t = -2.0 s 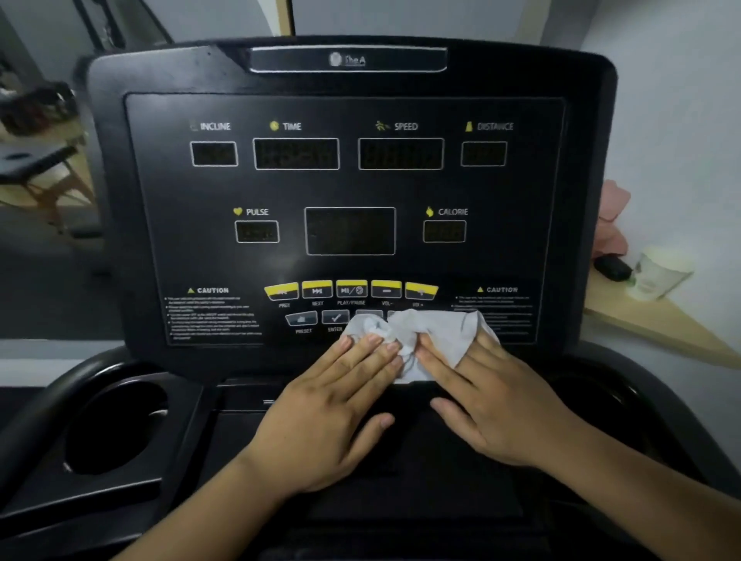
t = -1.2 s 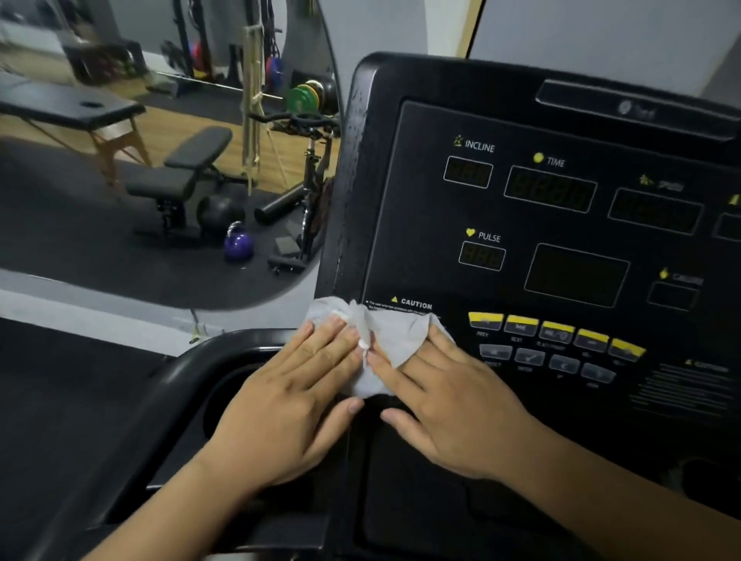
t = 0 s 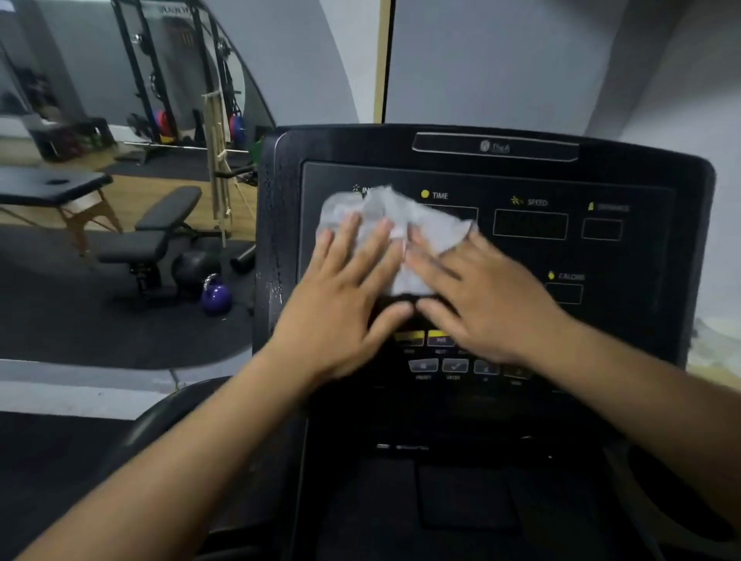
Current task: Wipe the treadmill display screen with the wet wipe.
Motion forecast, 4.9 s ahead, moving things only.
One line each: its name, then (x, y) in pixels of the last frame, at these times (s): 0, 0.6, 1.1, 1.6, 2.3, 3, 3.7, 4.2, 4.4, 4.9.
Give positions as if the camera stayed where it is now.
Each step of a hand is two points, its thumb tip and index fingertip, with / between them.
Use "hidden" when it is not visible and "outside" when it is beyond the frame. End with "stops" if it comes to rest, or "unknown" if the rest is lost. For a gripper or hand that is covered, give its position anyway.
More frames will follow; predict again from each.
white wet wipe: (394, 231) (472, 350) (527, 284) (625, 154) (673, 203) (585, 393) (345, 375) (321, 172) (346, 255) (399, 179)
left hand: (408, 301)/(394, 238) (473, 426)/(466, 360) (548, 372)/(534, 301) (642, 227)/(618, 153) (689, 283)/(655, 218) (605, 488)/(581, 420) (341, 456)/(342, 399) (336, 250)/(320, 191) (359, 339)/(347, 276) (415, 250)/(397, 189)
right hand: (421, 302)/(413, 241) (498, 425)/(478, 363) (540, 368)/(537, 304) (626, 239)/(622, 180) (670, 271)/(667, 212) (598, 459)/(580, 404) (358, 444)/(345, 380) (334, 236)/(338, 178) (356, 326)/(359, 268) (413, 263)/(414, 205)

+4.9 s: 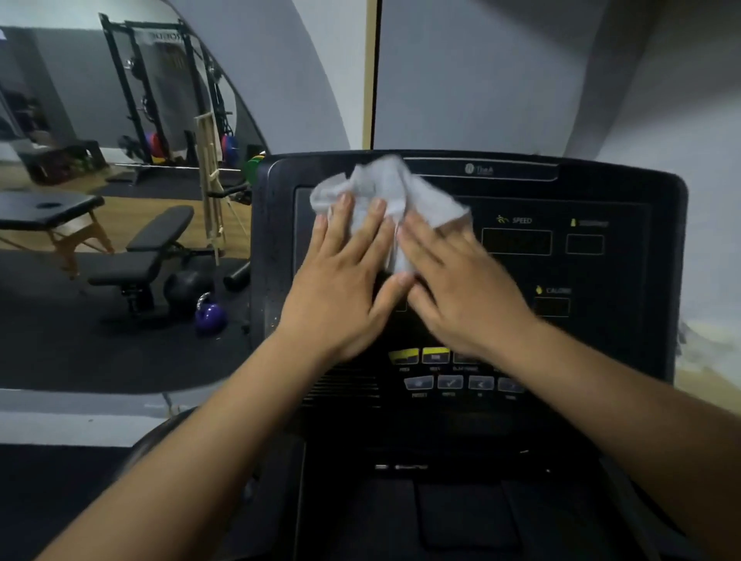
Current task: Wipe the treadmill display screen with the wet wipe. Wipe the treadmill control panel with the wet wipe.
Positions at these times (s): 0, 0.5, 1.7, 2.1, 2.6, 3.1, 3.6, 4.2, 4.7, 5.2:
white wet wipe: (388, 202) (394, 194) (619, 348) (616, 404) (582, 437) (528, 455) (424, 476) (364, 475) (357, 524) (360, 534)
left hand: (406, 271)/(386, 212) (401, 251)/(375, 195) (634, 429)/(610, 356) (635, 485)/(611, 407) (507, 463)/(527, 424) (480, 408)/(514, 409) (394, 421)/(409, 450) (360, 454)/(376, 457) (317, 504)/(287, 501) outside/(372, 539)
right hand: (404, 283)/(403, 227) (412, 261)/(416, 202) (636, 404)/(630, 355) (644, 459)/(627, 407) (611, 441)/(589, 437) (543, 413)/(545, 402) (448, 432)/(434, 439) outside/(352, 528) (395, 507)/(403, 502) outside/(364, 532)

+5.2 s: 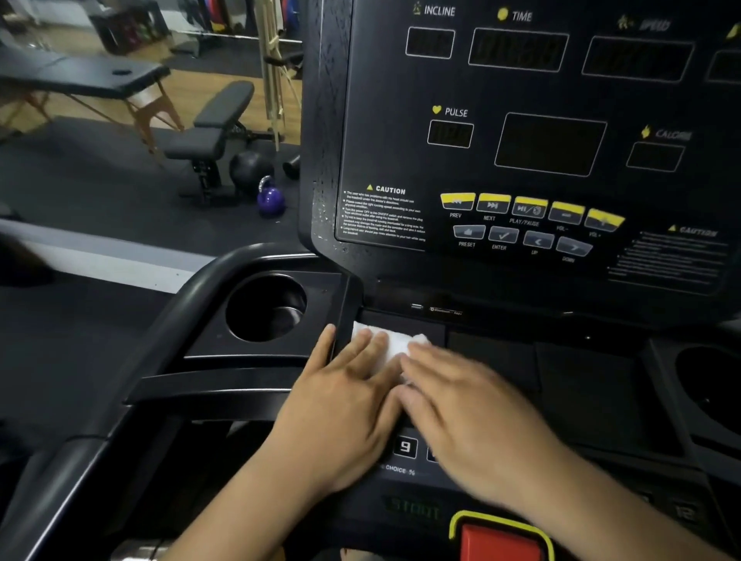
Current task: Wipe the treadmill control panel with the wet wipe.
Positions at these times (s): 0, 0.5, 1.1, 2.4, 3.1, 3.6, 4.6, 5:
white wet wipe: (389, 347) (398, 365) (395, 339) (402, 360) (415, 354) (405, 356) (393, 334) (390, 322)
left hand: (399, 385)/(400, 359) (390, 407)/(387, 389) (397, 381)/(397, 366) (408, 397)/(398, 360) (423, 403)/(422, 398) (408, 393)/(405, 368) (405, 371)/(393, 333) (409, 367)/(406, 321)
right hand: (407, 384)/(394, 350) (403, 404)/(403, 388) (406, 383)/(393, 358) (430, 391)/(405, 380) (435, 336)/(429, 334) (422, 397)/(390, 366) (401, 377)/(384, 336) (396, 368)/(387, 321)

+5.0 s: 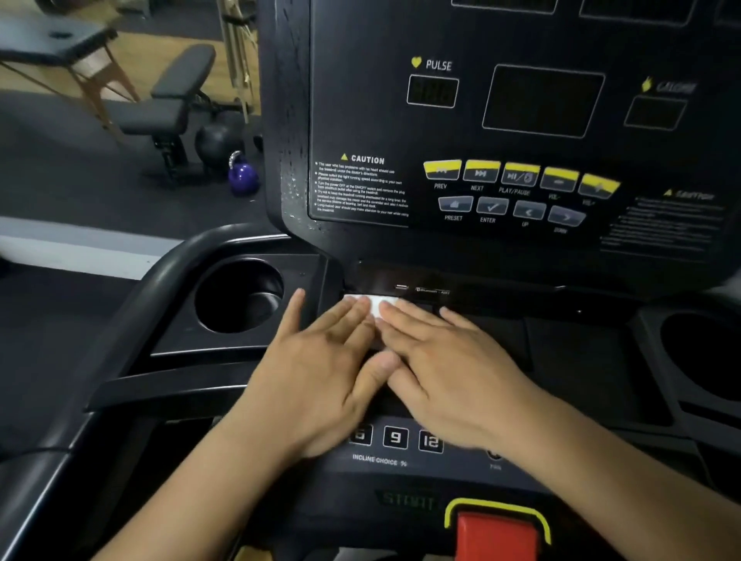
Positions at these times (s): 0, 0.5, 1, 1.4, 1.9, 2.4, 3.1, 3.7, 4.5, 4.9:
white wet wipe: (374, 307) (381, 303) (361, 309) (378, 310) (397, 357) (417, 357) (445, 357) (473, 367) (587, 376) (602, 375)
left hand: (396, 356)/(391, 304) (426, 354)/(385, 322) (392, 364)/(360, 336) (424, 358)/(398, 325) (451, 388)/(414, 390) (416, 372)/(371, 393) (493, 405)/(435, 406) (519, 414)/(482, 404) (644, 448)/(566, 397) (660, 448)/(585, 395)
right hand: (382, 356)/(370, 305) (391, 373)/(380, 302) (355, 379)/(350, 311) (392, 375)/(378, 316) (409, 419)/(380, 365) (366, 402)/(358, 345) (463, 415)/(426, 356) (481, 420)/(464, 389) (604, 430)/(578, 396) (607, 431)/(593, 395)

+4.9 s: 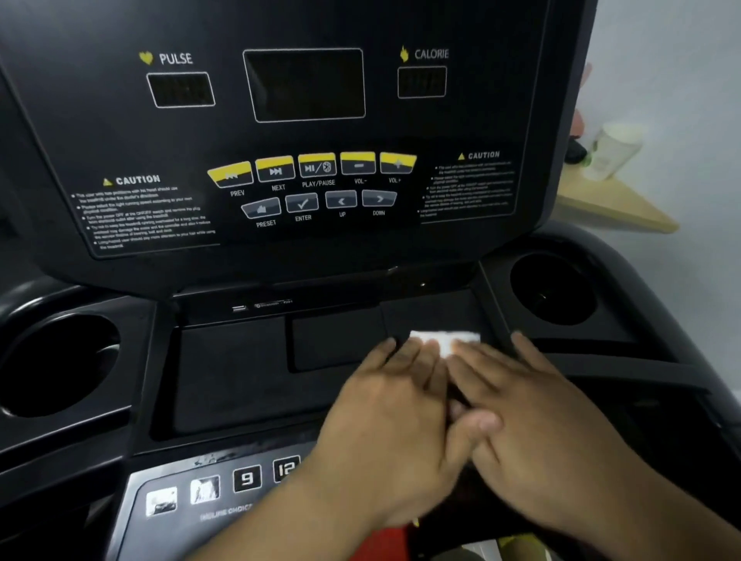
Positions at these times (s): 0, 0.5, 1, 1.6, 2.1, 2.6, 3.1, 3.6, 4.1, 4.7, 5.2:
white wet wipe: (445, 345) (464, 318) (429, 302) (430, 345) (412, 320) (419, 304) (427, 348) (427, 341) (433, 334) (419, 325) (464, 317)
left hand: (485, 406)/(440, 365) (523, 377)/(481, 348) (478, 372)/(444, 304) (465, 397)/(436, 376) (456, 373)/(431, 349) (464, 362)/(436, 321) (423, 366)/(425, 348) (420, 366)/(420, 353) (401, 338)/(405, 323) (432, 386)/(412, 346) (499, 387)/(477, 327)
right hand: (450, 400)/(450, 362) (478, 380)/(455, 335) (437, 365)/(430, 300) (439, 401)/(414, 359) (426, 367)/(408, 316) (435, 356)/(411, 303) (438, 342)/(437, 354) (438, 338)/(434, 339) (435, 327)/(433, 288) (433, 372)/(416, 337) (486, 357)/(471, 335)

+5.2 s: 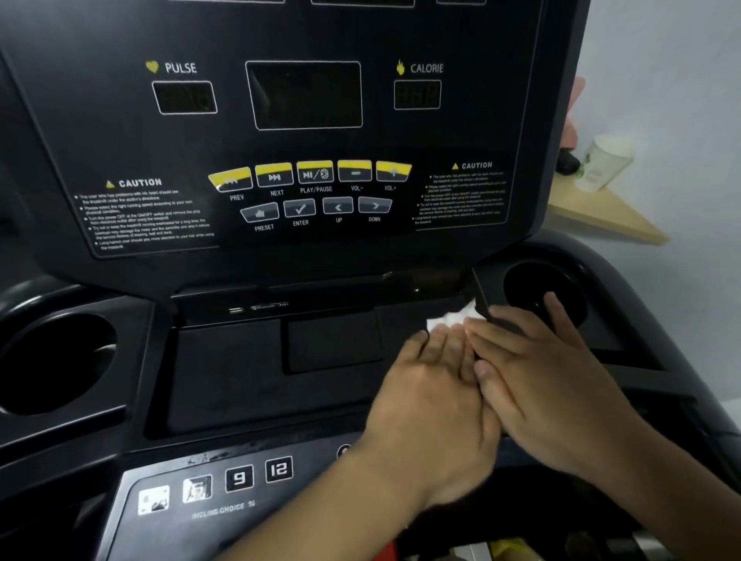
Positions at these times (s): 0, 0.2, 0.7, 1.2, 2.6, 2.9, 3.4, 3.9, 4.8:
white wet wipe: (456, 322) (448, 299) (459, 366) (419, 386) (533, 411) (546, 444) (540, 432) (572, 478) (522, 402)
left hand: (489, 391)/(470, 332) (475, 354)/(464, 301) (478, 416)/(462, 400) (425, 426)/(426, 394) (575, 512)/(547, 412) (561, 545)/(526, 453) (569, 533)/(530, 437) outside/(566, 496) (539, 499)/(509, 410)
right hand: (477, 362)/(464, 340) (469, 330)/(451, 301) (477, 397)/(470, 413) (441, 404)/(425, 405) (565, 459)/(538, 390) (577, 497)/(553, 417) (579, 478)/(546, 415) (622, 542)/(580, 484) (532, 461)/(521, 381)

